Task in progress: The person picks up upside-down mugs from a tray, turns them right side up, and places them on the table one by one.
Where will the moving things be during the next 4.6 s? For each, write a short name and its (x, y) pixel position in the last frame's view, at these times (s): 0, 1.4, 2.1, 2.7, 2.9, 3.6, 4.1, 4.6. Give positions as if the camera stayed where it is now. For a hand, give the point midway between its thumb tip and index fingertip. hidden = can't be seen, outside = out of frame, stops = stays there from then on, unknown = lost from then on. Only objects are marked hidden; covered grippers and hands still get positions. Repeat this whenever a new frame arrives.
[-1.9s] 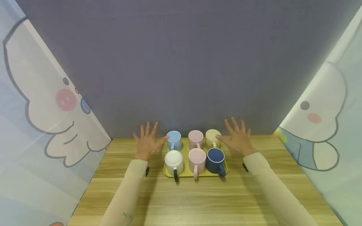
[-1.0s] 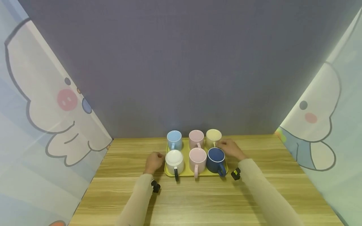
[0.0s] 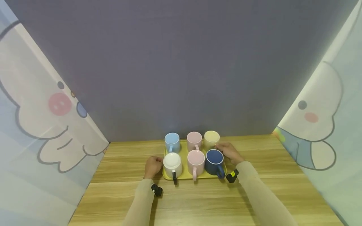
pale yellow mug: (212, 139) (214, 136) (214, 134) (214, 132) stops
right hand: (216, 149) (222, 145) stops

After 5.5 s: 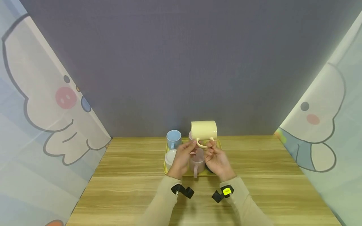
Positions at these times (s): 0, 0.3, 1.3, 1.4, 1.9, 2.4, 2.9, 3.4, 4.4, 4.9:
pale yellow mug: (204, 131) (203, 131) (184, 128) (178, 128) (158, 129) (155, 134) (157, 138) stops
left hand: (198, 144) (197, 145) (181, 141) (175, 140) (156, 139) (152, 143) (154, 147) (154, 147) (167, 148) (172, 148)
right hand: (215, 144) (214, 145) (223, 149) (227, 150) (228, 166) stops

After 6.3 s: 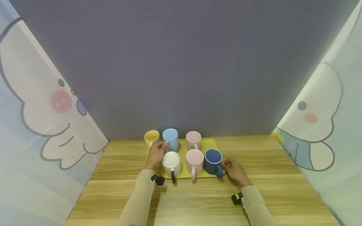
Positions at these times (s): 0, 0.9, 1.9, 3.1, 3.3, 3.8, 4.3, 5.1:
light blue mug: (171, 139) (171, 133) (176, 133) (174, 134) (174, 134) (184, 136) (196, 139) (207, 137)
left hand: (165, 146) (164, 141) (166, 141) (166, 144) (166, 144) (176, 146) (189, 153) (181, 151)
right hand: (225, 168) (225, 169) (225, 169) (225, 169) (227, 167) (217, 153) (206, 152) (212, 154)

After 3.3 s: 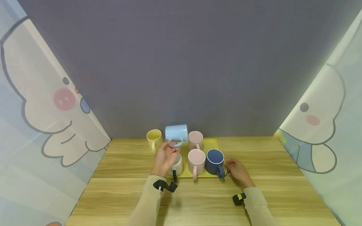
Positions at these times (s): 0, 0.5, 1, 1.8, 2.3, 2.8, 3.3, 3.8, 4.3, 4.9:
light blue mug: (176, 134) (187, 135) (198, 139) (209, 137) (224, 137) (231, 138) stops
left hand: (168, 144) (178, 146) (191, 152) (183, 150) (160, 158) (162, 163) stops
right hand: (229, 167) (219, 153) (208, 152) (214, 154) (228, 151) (235, 149) stops

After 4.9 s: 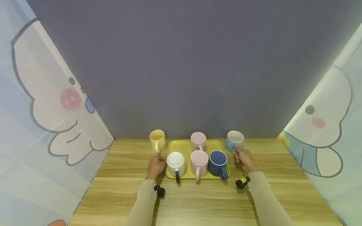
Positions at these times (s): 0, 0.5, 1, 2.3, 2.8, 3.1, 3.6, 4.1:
dark blue mug: (218, 163) (218, 163) (218, 163) (216, 162) (217, 162) (219, 155) (218, 145) (217, 140)
right hand: (237, 151) (238, 151) (232, 162) (223, 175) (225, 172) (226, 166) (226, 156) (223, 150)

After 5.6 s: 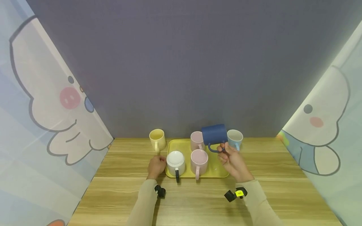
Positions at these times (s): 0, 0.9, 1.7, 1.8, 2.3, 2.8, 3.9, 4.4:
dark blue mug: (214, 135) (215, 135) (208, 136) (207, 136) (204, 138) (204, 138) (175, 134) (145, 135)
left hand: (164, 163) (163, 162) (199, 153) (200, 153) (199, 152) (199, 153) (173, 148) (144, 147)
right hand: (227, 147) (227, 148) (219, 151) (218, 151) (215, 153) (214, 154) (227, 164) (229, 168)

